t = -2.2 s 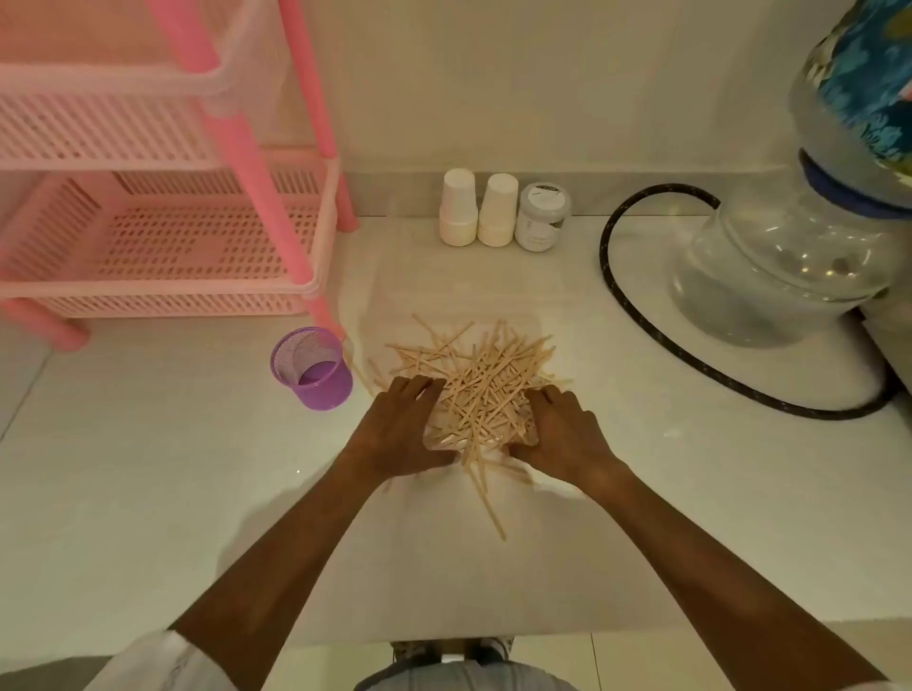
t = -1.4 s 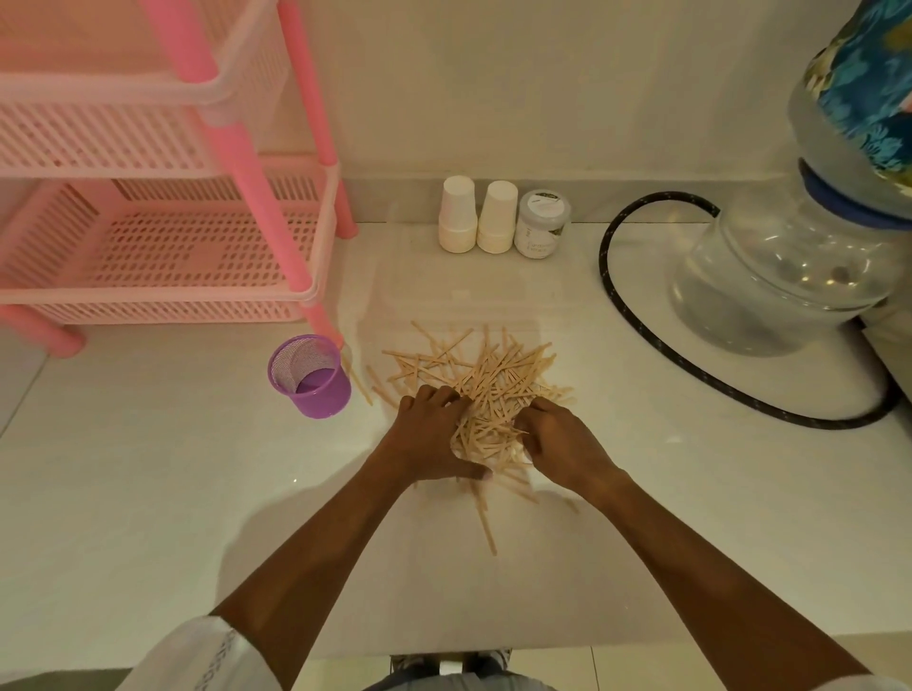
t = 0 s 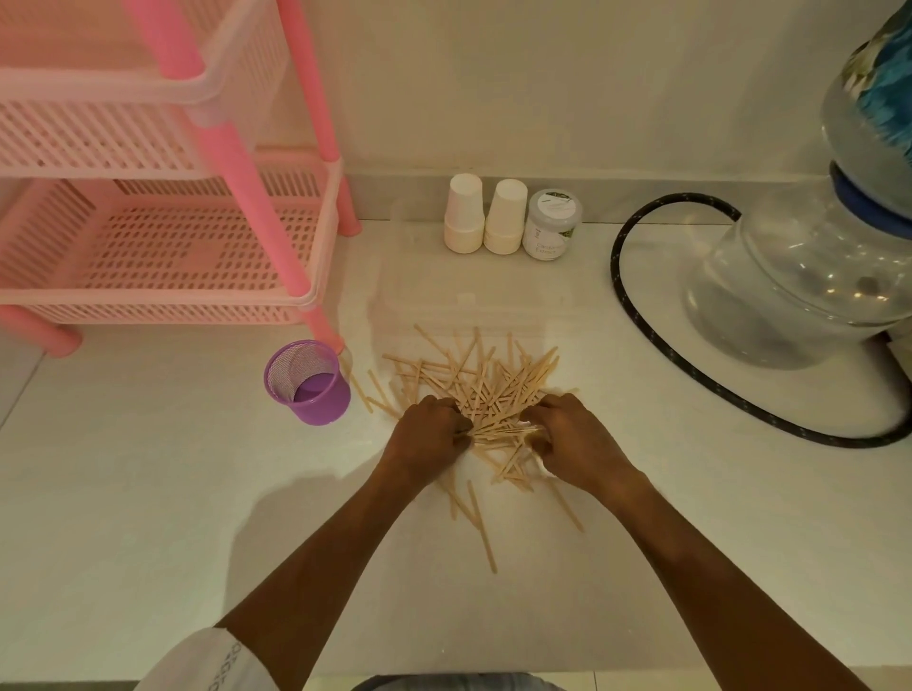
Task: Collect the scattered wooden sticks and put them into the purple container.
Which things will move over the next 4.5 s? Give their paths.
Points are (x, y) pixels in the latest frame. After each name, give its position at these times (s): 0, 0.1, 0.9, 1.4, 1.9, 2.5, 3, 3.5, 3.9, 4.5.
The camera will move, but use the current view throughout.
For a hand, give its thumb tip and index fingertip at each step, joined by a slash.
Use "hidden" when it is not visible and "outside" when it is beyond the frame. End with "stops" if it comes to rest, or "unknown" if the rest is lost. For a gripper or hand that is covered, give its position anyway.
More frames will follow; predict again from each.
pile of wooden sticks: (490, 402) (491, 403) (493, 409) (492, 412) (490, 414) (497, 414) (497, 412) (497, 415) (454, 414) (454, 414)
bunch of wooden sticks: hidden hidden hidden hidden hidden hidden hidden hidden (486, 353) (448, 338)
left hand: (471, 435)/(470, 432) (473, 437)/(470, 429) (463, 423)/(463, 431) (456, 415)/(458, 412) (450, 418)/(452, 417) (461, 439)/(450, 433) (458, 431)/(453, 440) (455, 411)/(456, 414) (471, 374)/(470, 372) (429, 346)/(429, 343)
right hand: (532, 440)/(519, 416) (519, 454)/(514, 420) (537, 433)/(528, 433) (528, 457)/(520, 408) (557, 466)/(547, 466) (556, 427)/(555, 436) (562, 425)/(556, 433) (549, 406)/(540, 406) (500, 377)/(487, 378) (464, 351)/(450, 350)

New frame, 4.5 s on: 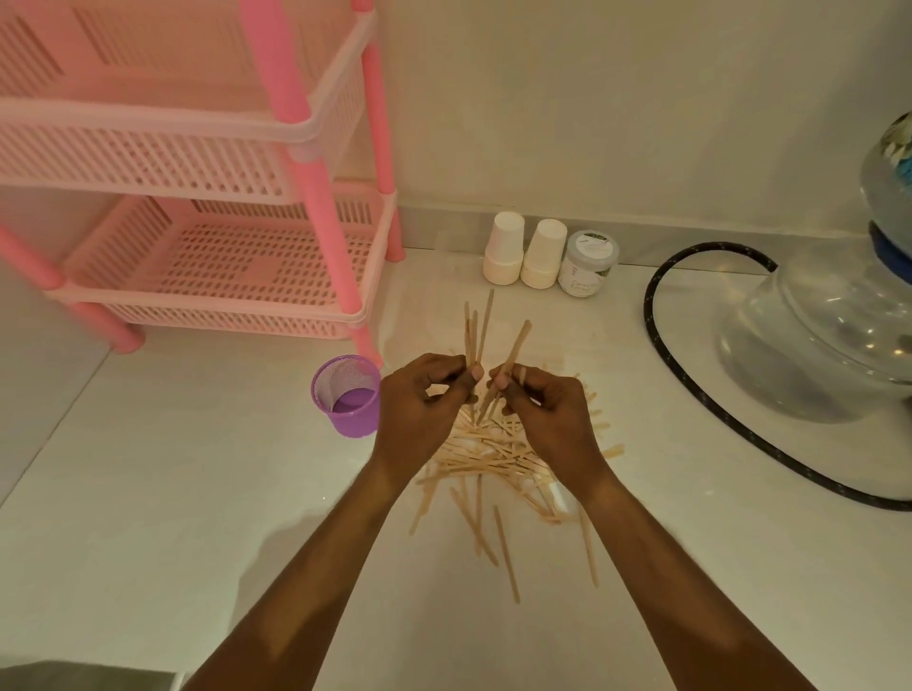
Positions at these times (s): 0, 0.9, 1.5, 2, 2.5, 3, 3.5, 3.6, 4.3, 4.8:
pile of wooden sticks: (487, 453) (487, 453) (487, 453) (487, 453) (487, 453) (509, 445) (513, 452) (514, 453) stops
bunch of wooden sticks: (487, 363) (352, 335) (349, 365) (358, 386) stops
left hand: (474, 369)/(473, 366) (325, 357)/(322, 349) (337, 369)/(342, 367) (325, 362)/(329, 348) (429, 389)/(434, 371) (485, 476)/(492, 408) (483, 460)/(495, 440) (484, 459)/(490, 450) (484, 466)/(482, 464) (491, 462)/(488, 462)
right hand: (505, 377)/(491, 374) (375, 344)/(362, 342) (354, 364)/(338, 365) (402, 344)/(389, 333) (543, 417)/(524, 394) (550, 434)/(542, 431) (537, 469)/(537, 430) (536, 495)/(543, 441) (550, 478)/(542, 470) (546, 478)/(547, 466)

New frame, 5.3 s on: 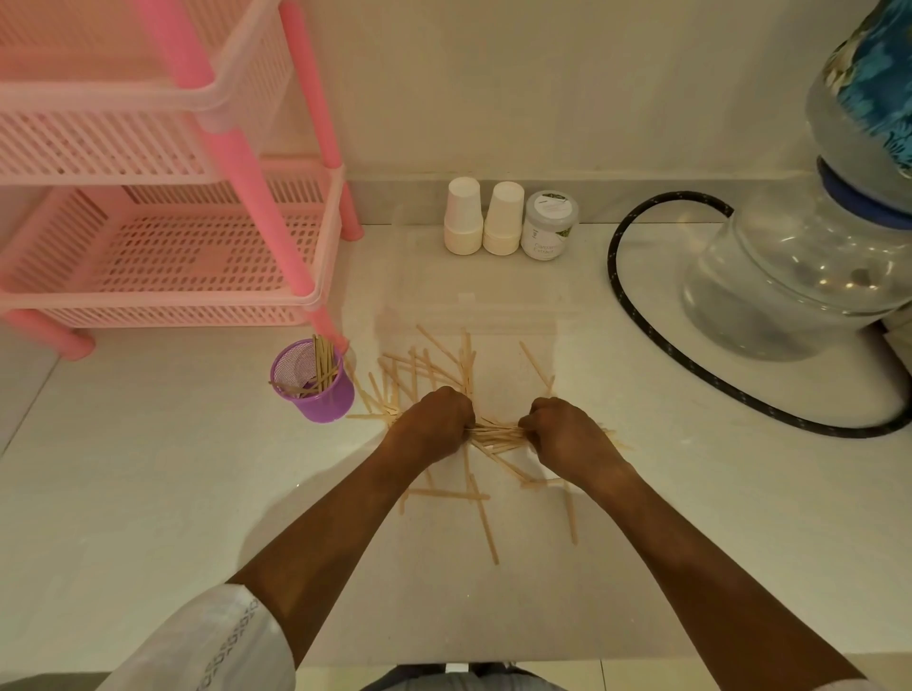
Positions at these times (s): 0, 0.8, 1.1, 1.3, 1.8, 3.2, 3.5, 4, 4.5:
pile of wooden sticks: (493, 435) (470, 431) stops
bunch of wooden sticks: hidden (510, 367) (488, 333) (449, 316) (355, 281) (312, 360) (313, 364) hidden hidden
left hand: (463, 425)/(467, 430) (462, 379)/(465, 380) (448, 340)/(446, 333) (426, 312)/(427, 304) (342, 271)/(343, 257) (299, 351)/(296, 335) (298, 352)/(300, 342) (370, 359)/(372, 345) (431, 347)/(406, 326)
right hand: (540, 434)/(531, 441) (542, 371)/(536, 363) (515, 341)/(509, 330) (472, 325)/(466, 313) (370, 283)/(359, 270) (356, 326)/(347, 317) (399, 337)/(391, 330) (442, 377)/(438, 355) (458, 404)/(461, 380)

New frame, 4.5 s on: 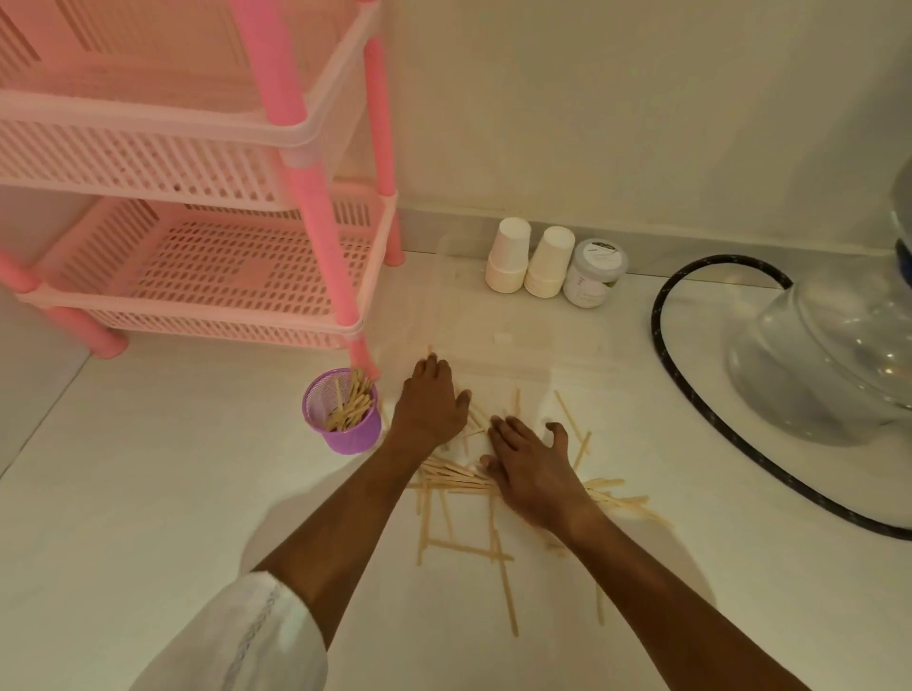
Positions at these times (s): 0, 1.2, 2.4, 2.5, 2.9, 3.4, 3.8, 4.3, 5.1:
pile of wooden sticks: (477, 470) (491, 482) (492, 476) (494, 476) (497, 478) (500, 471) stops
left hand: (466, 389)/(441, 362) (478, 461)/(468, 471) (482, 492)/(484, 480) (480, 489)/(487, 482) (527, 532)/(486, 485) (490, 482)/(493, 469) (490, 490)/(489, 469) (480, 474)/(483, 476) (467, 458)/(460, 470)
right hand: (489, 453)/(492, 426) (538, 447)/(514, 416) (537, 492)/(522, 477) (540, 488)/(526, 479) (538, 493)/(532, 478) (543, 489)/(536, 472) (546, 485)/(538, 476) (555, 481)/(539, 482) (549, 487)/(546, 480)

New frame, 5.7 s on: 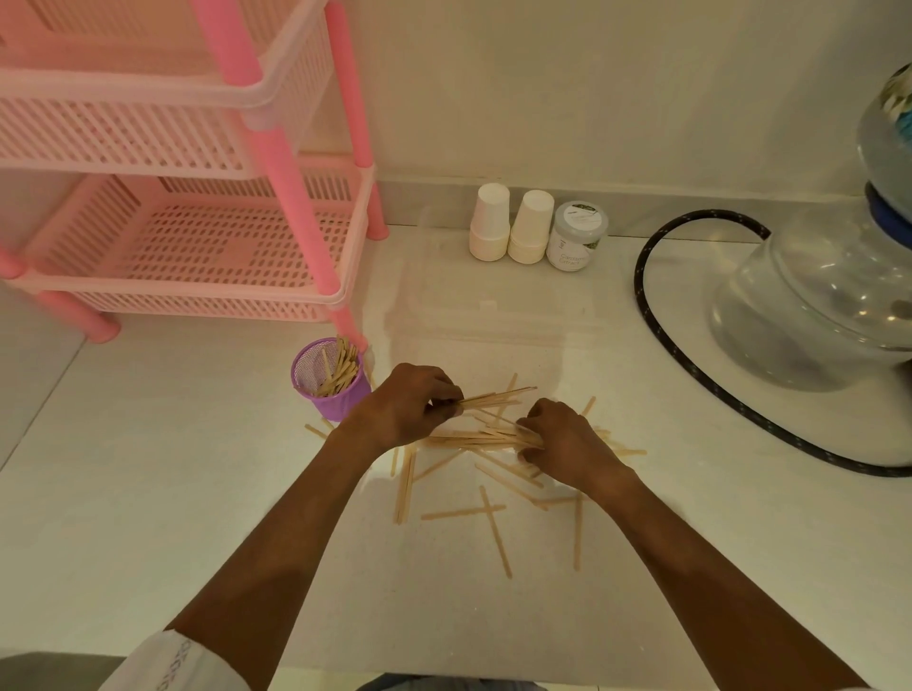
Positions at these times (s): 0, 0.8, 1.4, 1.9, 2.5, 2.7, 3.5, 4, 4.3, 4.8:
pile of wooden sticks: (487, 442) (473, 449) (474, 450) (478, 451) (475, 457) (474, 456) (432, 451) stops
bunch of wooden sticks: (484, 400) (475, 394) (471, 383) (475, 385) (473, 382) (469, 373) (354, 309) (277, 287) (288, 311) (310, 326)
bunch of wooden sticks: hidden hidden hidden hidden hidden (492, 438) (490, 345) (374, 295) (330, 304) (322, 333)
left hand: (459, 404)/(463, 402) (449, 400)/(451, 402) (448, 396)/(450, 397) (455, 398)/(455, 401) (453, 398)/(455, 397) (448, 393)/(448, 391) (355, 331)/(348, 323) (285, 321)/(280, 314) (296, 340)/(293, 329) (310, 353)/(309, 343)
right hand: (521, 451)/(524, 443) (511, 436)/(510, 407) (533, 419)/(526, 427) (526, 442)/(530, 442) (551, 454)/(540, 461) (552, 451)/(541, 457) (492, 359)/(487, 347) (376, 310)/(372, 294) (334, 321)/(329, 306) (321, 344)/(314, 338)

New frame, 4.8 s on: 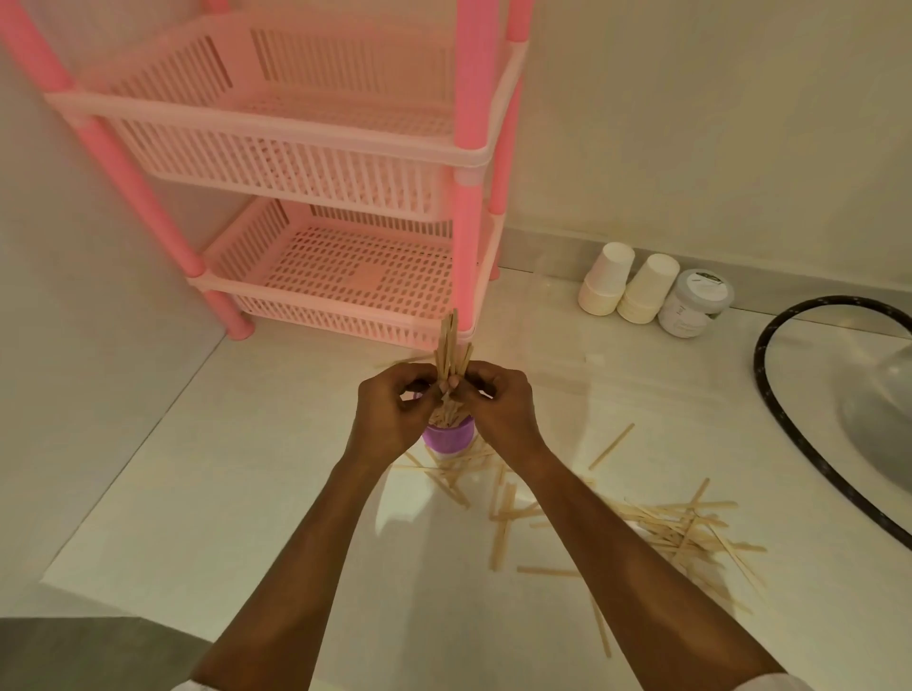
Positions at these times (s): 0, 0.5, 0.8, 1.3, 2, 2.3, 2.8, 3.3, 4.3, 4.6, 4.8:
pile of wooden sticks: (648, 524) (648, 524) (648, 524) (648, 524) (595, 502) (609, 514) (664, 532) (685, 547) (698, 567) (720, 581) (724, 588)
bunch of wooden sticks: (447, 359) (447, 376) (453, 402) (453, 402) hidden hidden hidden hidden hidden hidden hidden
bunch of wooden sticks: (457, 368) (457, 383) (458, 403) (458, 403) hidden hidden hidden hidden hidden hidden hidden
left hand: (444, 385)/(444, 376) (442, 390)/(443, 379) (438, 389)/(441, 377) (446, 349)/(445, 356) (513, 403)/(507, 424) (551, 475)/(551, 448) (561, 501)/(551, 473) (585, 609)/(576, 484) (603, 541)/(589, 476) (598, 534)/(585, 491) (616, 551)/(585, 500)
right hand: (453, 378)/(447, 371) (456, 381)/(445, 373) (467, 378)/(461, 364) (528, 438)/(507, 415) (575, 458)/(567, 456) (603, 472)/(583, 464) (647, 477)/(631, 470) (718, 526)/(711, 507) (693, 656)/(687, 531) (647, 595)/(674, 529) (634, 558)/(665, 525)

